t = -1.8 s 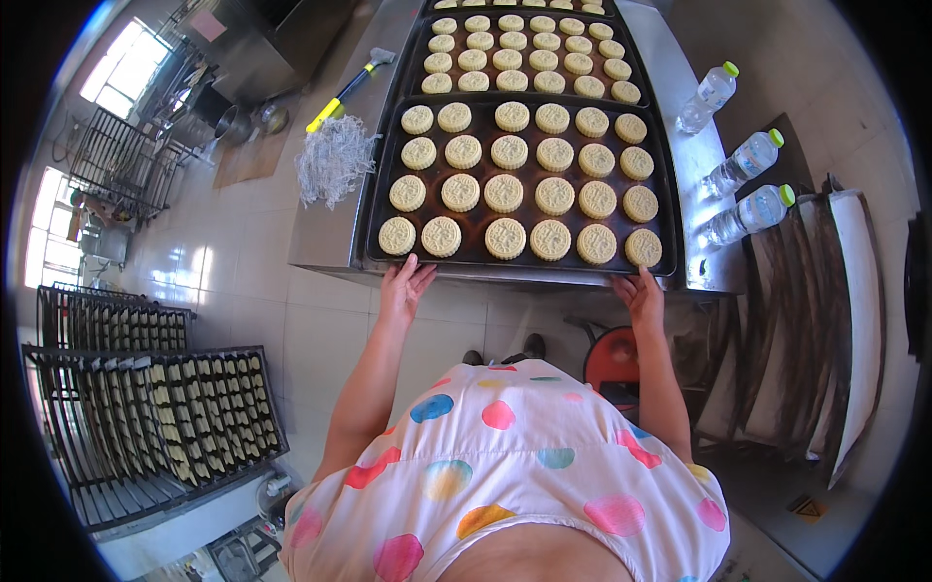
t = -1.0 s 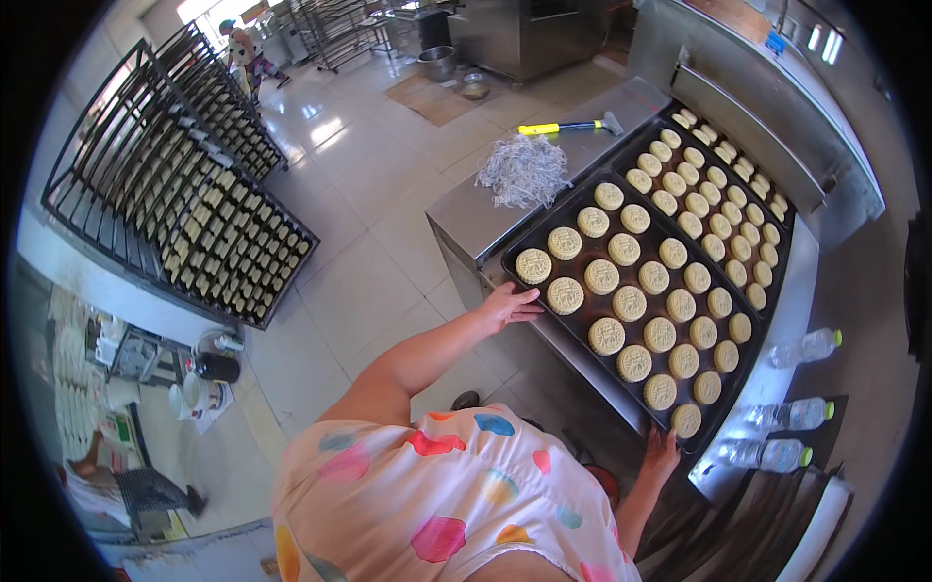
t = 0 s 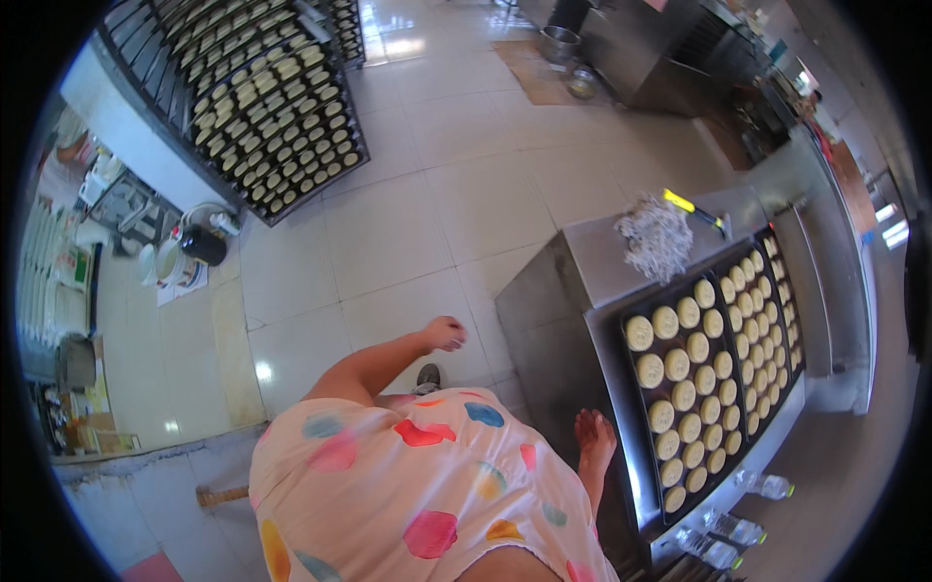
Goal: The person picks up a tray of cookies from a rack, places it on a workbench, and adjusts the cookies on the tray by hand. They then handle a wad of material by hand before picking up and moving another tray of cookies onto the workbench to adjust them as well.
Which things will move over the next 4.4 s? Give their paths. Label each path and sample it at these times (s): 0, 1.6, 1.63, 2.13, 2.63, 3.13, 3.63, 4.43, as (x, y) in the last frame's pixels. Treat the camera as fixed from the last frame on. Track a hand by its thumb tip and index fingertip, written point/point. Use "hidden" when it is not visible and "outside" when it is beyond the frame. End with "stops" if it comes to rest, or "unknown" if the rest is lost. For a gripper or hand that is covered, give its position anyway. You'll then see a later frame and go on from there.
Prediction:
reddish worn baking tray of cookies: hidden (254, 91) (254, 91) (254, 91) (255, 89) (256, 94) (264, 109) (292, 166)
round embossed cookie: hidden hidden hidden hidden (274, 51) (272, 53) (280, 61) (329, 101)
round embossed cookie: hidden hidden hidden hidden (264, 76) (263, 81) (270, 92) (305, 144)
round embossed cookie: hidden hidden hidden hidden (242, 84) (242, 88) (250, 103) (276, 149)
round embossed cookie: hidden hidden hidden hidden (208, 124) (208, 133) (212, 151) (219, 195)
left hand: (467, 335)/(465, 335) (245, 219)/(250, 223) (240, 210)/(245, 214) (215, 145)/(218, 145) (217, 146)/(218, 146) (189, 175)/(202, 174) (195, 152)/(200, 175) (198, 188)/(213, 203)
right hand: (601, 417)/(596, 412) (352, 137)/(352, 142) (350, 135)/(350, 140) (323, 88)/(324, 93) (320, 77)/(323, 77) (341, 61)/(339, 68) (344, 60)/(351, 76) (423, 156)/(426, 187)

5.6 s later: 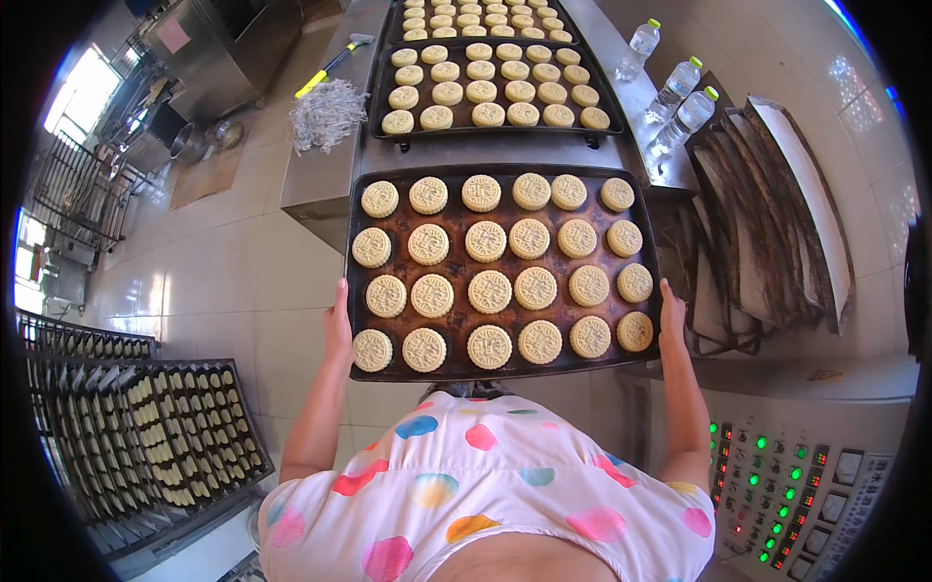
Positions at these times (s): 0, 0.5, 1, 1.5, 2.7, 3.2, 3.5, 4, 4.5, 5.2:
reddish worn baking tray of cookies: (502, 271) (503, 250) (494, 254) (495, 257) (496, 259) (497, 254) stops
round embossed cookie: (568, 192) (562, 175) (558, 174) (559, 174) (568, 174) stops
round embossed cookie: (529, 239) (525, 220) stops
round embossed cookie: (485, 240) (485, 223) stops
round embossed cookie: (386, 295) (393, 272) stops
left hand: (341, 285)/(356, 288) (353, 278)/(374, 286) (352, 295)/(369, 305) (353, 298)/(368, 306) (353, 297)/(369, 312) (356, 293)/(372, 310) (356, 292)/(373, 308) (357, 294)/(377, 309) stops
right hand: (665, 279)/(657, 294) (649, 264)/(647, 277) (624, 226)/(636, 213) (552, 189)/(554, 155) (500, 234)/(507, 199) (474, 238)/(476, 212) (471, 232)/(470, 204) (477, 283)/(485, 248) (476, 283)/(477, 252) (389, 293)/(390, 262)

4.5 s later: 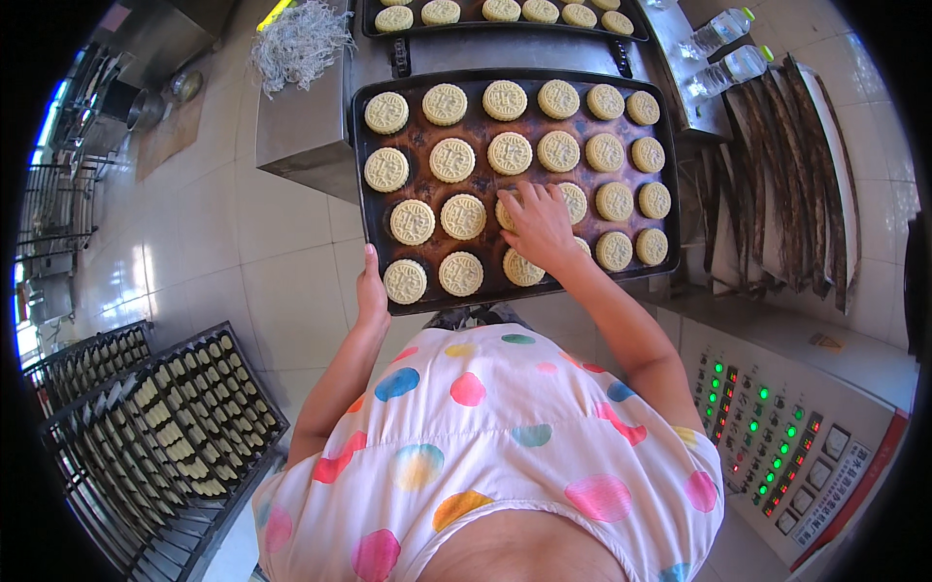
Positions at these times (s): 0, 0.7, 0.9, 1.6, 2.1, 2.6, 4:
reddish worn baking tray of cookies: (521, 186) (515, 187) (515, 187) (516, 186) (523, 183) (521, 171) (523, 163)
round embossed cookie: (558, 151) (558, 151) (558, 151) (558, 151) (542, 152) (547, 142) (548, 130)
round embossed cookie: (510, 153) (510, 153) (510, 153) (510, 153) (494, 154) (498, 141) (499, 129)
round embossed cookie: (412, 221) (406, 222) (405, 220) (402, 221) (386, 222) (395, 201) (394, 184)
left hand: (367, 246)/(387, 254) (368, 244)/(394, 257) (368, 243)/(392, 255) (363, 244)/(383, 249) (354, 242)/(367, 253) (360, 224)/(367, 238) (359, 210)/(364, 223)
right hand: (508, 228)/(509, 193) (405, 245)/(403, 208) (409, 235)/(405, 210) (632, 218)/(644, 202) (671, 223)/(659, 229) (671, 217)/(661, 224) (670, 209)/(662, 215)

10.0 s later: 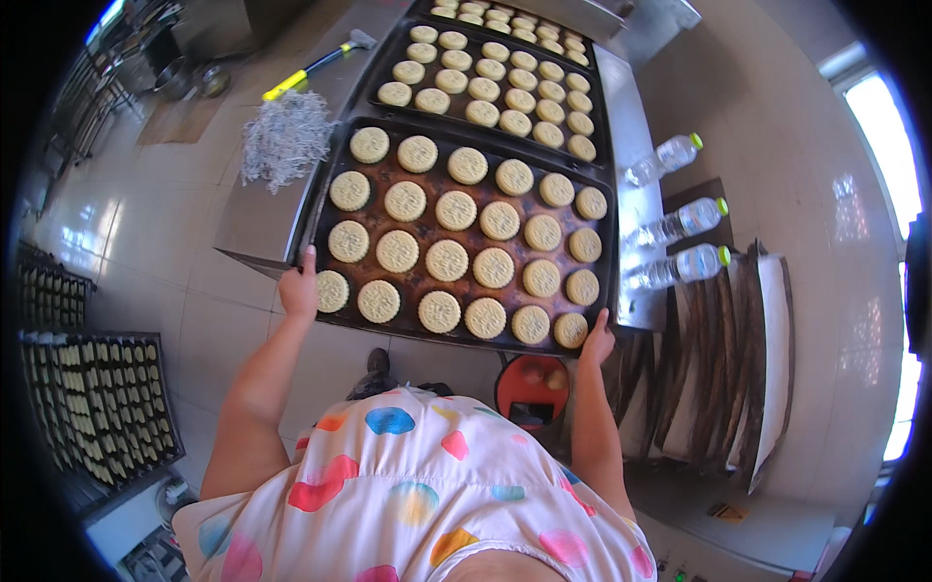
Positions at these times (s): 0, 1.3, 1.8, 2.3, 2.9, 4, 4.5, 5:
reddish worn baking tray of cookies: (467, 240) (466, 242) (471, 221) (471, 208) (475, 203) (471, 204) (474, 183) (474, 183)
round embossed cookie: (556, 189) (554, 193) (553, 180) (552, 168) (554, 165) (549, 153) stops
round embossed cookie: (499, 220) (497, 222) (498, 203) (497, 191) (496, 185) (500, 166) stops
round embossed cookie: (456, 210) (454, 212) (455, 194) (454, 181) (456, 174) (461, 156) stops
round embossed cookie: (348, 242) (349, 242) (357, 216) (363, 198) (368, 194) (366, 182) stops
left hand: (313, 248)/(308, 277) (324, 306)/(335, 301) (337, 291)/(341, 284) (339, 274)/(345, 272) (342, 267)/(342, 261) (354, 256)/(353, 261) (354, 329)/(354, 332) (290, 450)/(291, 455)
right hand: (605, 309)/(597, 326) (581, 345)/(570, 344) (582, 329)/(581, 322) (580, 315)/(576, 311) (576, 310)/(574, 302) (544, 306)/(539, 303) (473, 301)/(464, 306) (384, 320)/(385, 315)

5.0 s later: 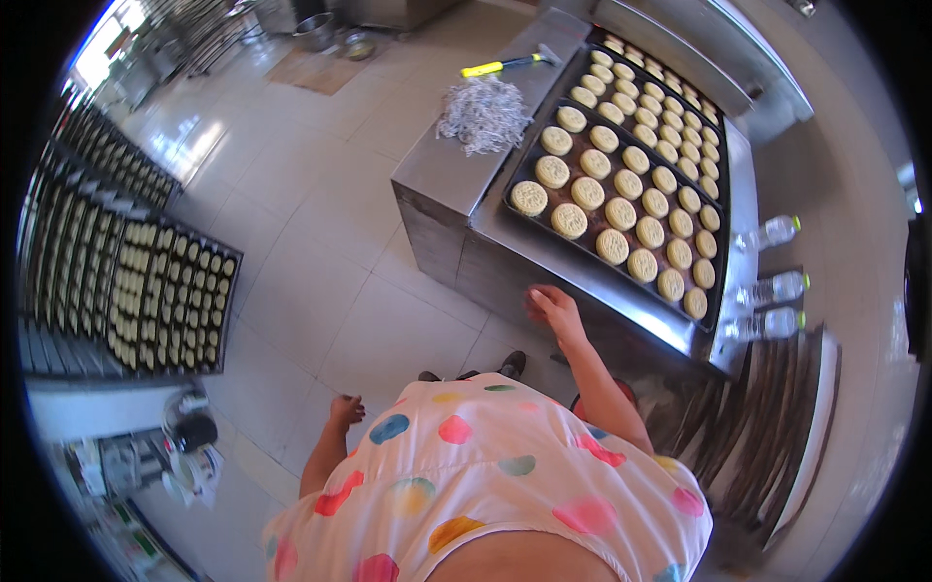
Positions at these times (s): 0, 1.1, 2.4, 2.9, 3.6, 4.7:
wad of gray-white threads: (484, 113) (424, 150) (271, 173) (277, 166) (276, 149) (289, 138)
left hand: (362, 394)/(359, 399) (332, 190)/(356, 189) (240, 159)/(239, 154) (233, 155)/(260, 137) (282, 135)/(291, 119) (268, 115)/(290, 106)
right hand: (537, 291)/(532, 289) (430, 163)/(434, 133) (290, 162)/(286, 154) (246, 156)/(258, 115) (277, 166)/(300, 114) (372, 112)/(338, 110)

